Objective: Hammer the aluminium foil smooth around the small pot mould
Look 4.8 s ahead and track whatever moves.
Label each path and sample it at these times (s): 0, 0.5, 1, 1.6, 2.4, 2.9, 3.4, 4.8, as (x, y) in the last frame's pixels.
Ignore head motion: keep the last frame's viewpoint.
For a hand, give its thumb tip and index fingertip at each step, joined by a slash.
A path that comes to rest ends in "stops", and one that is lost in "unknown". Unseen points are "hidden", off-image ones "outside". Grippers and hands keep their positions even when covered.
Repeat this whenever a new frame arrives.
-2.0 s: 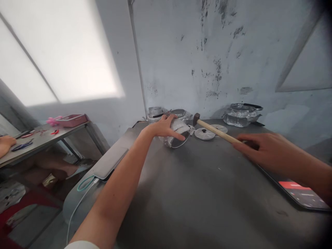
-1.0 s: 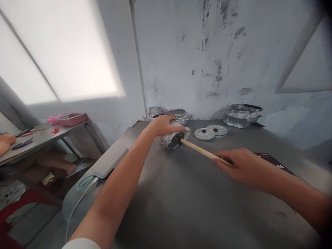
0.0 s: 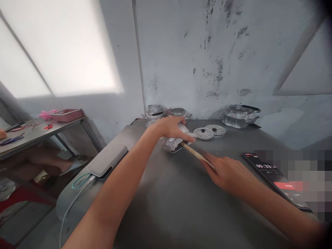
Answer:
small foil-covered pot mould: (173, 138) (168, 141) (165, 141) (164, 143) (164, 143) (164, 142) (158, 137) (162, 137)
wooden-handled hammer: (200, 157) (195, 157) (194, 151) (196, 154) (197, 152) (197, 152) (200, 147) (202, 159)
left hand: (195, 141)/(185, 126) (187, 132)/(180, 124) (180, 130)/(173, 128) (184, 134)/(173, 134) (183, 131)/(171, 135) (183, 131)/(173, 135) (161, 133)/(170, 124) (173, 136)/(169, 120)
right hand: (203, 161)/(206, 166) (201, 163)/(202, 164) (201, 154)/(204, 154) (197, 157)/(208, 161) (197, 155)/(209, 161) (198, 155)/(209, 161) (206, 152)/(219, 162) (206, 162)/(220, 165)

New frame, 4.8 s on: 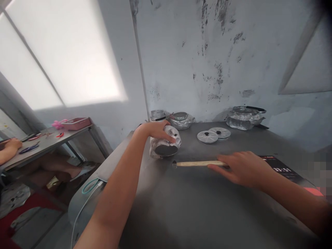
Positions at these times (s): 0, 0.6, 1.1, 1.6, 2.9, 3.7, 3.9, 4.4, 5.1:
wooden-handled hammer: (206, 163) (198, 158) (192, 161) (187, 166) (190, 165) (187, 167) stops
left hand: (175, 141)/(171, 125) (176, 147)/(173, 122) (179, 149)/(176, 126) (184, 145)/(179, 127) (184, 151)/(188, 132) (183, 150)/(185, 129) (183, 149)/(185, 130) stops
right hand: (211, 166)/(225, 169) (207, 161)/(221, 171) (196, 163)/(207, 180) (189, 168)/(193, 181) (192, 171)/(183, 158) (190, 172)/(180, 157) stops

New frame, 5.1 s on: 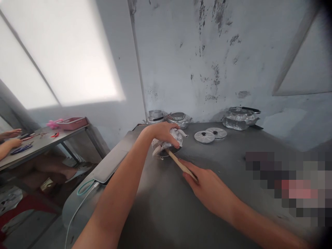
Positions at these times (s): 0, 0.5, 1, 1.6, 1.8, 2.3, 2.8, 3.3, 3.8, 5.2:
small foil-covered pot mould: (168, 142) (168, 143) (168, 142) (168, 143) (168, 142) (168, 143) (168, 143) (168, 144) (169, 142) (177, 148)
wooden-handled hammer: (183, 167) (185, 164) (185, 165) (184, 168) (183, 168) (182, 167) (183, 167) (185, 166) (188, 163) (197, 183)
left hand: (179, 148)/(181, 129) (179, 148)/(181, 129) (178, 148)/(181, 129) (178, 147)/(180, 129) (178, 147)/(181, 129) (179, 147)/(181, 129) (178, 147)/(181, 129) (179, 148)/(182, 129) (180, 148)/(181, 129) (190, 156)/(193, 133)
right hand: (187, 173)/(176, 158) (188, 171)/(177, 158) (188, 170)/(179, 158) (187, 172)/(177, 162) (187, 171)/(177, 162) (187, 172)/(177, 160) (187, 171)/(177, 159) (188, 172)/(179, 159) (188, 169)/(181, 163) (188, 180)/(190, 188)

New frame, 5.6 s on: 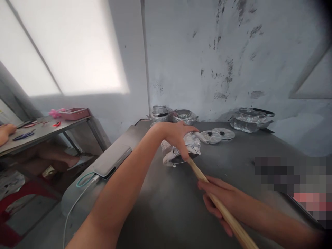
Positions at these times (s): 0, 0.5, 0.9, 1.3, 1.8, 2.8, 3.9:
wooden-handled hammer: (205, 183) (207, 184) (205, 182) (205, 182) (203, 178) (204, 181) (213, 178)
left hand: (186, 159)/(200, 131) (190, 160)/(202, 132) (193, 160)/(201, 132) (194, 161)/(201, 132) (201, 161)/(203, 132) (200, 158)/(202, 131) (204, 163)/(206, 134)
right hand: (198, 180)/(202, 196) (200, 184)/(211, 205) (200, 184)/(202, 199) (199, 182)/(202, 194) (204, 181)/(204, 192) (207, 186)/(194, 166) (210, 183)/(201, 167)

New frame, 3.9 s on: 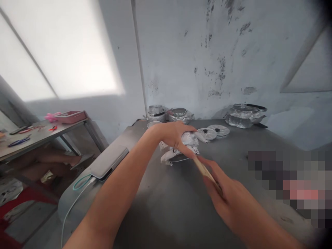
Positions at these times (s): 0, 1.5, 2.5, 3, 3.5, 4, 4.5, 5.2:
wooden-handled hammer: (207, 174) (198, 180) (198, 180) (199, 180) (200, 179) (202, 178) (205, 176) (198, 181)
right hand: (204, 179)/(196, 164) (200, 185)/(193, 176) (202, 185)/(196, 181) (203, 185)/(197, 181) (204, 183)/(200, 181) (204, 183)/(201, 182) (206, 182)/(200, 176) (201, 188)/(201, 186)

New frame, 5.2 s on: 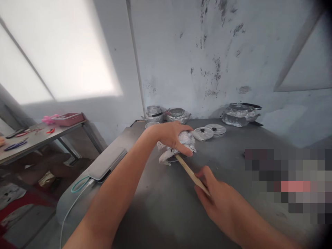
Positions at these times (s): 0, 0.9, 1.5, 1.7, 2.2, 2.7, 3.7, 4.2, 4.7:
left hand: (194, 156)/(195, 131) (194, 156)/(195, 131) (194, 156)/(195, 130) (193, 155)/(195, 131) (194, 155)/(194, 130) (195, 156)/(195, 130) (194, 156)/(195, 131) (194, 156)/(196, 131) (205, 149)/(199, 135)
right hand: (199, 186)/(198, 184) (190, 182)/(192, 191) (190, 177)/(192, 191) (191, 178)/(193, 192) (192, 180)/(193, 196) (191, 179)/(192, 195) (191, 177)/(190, 190) (191, 180)/(190, 191) (182, 169)/(189, 178)

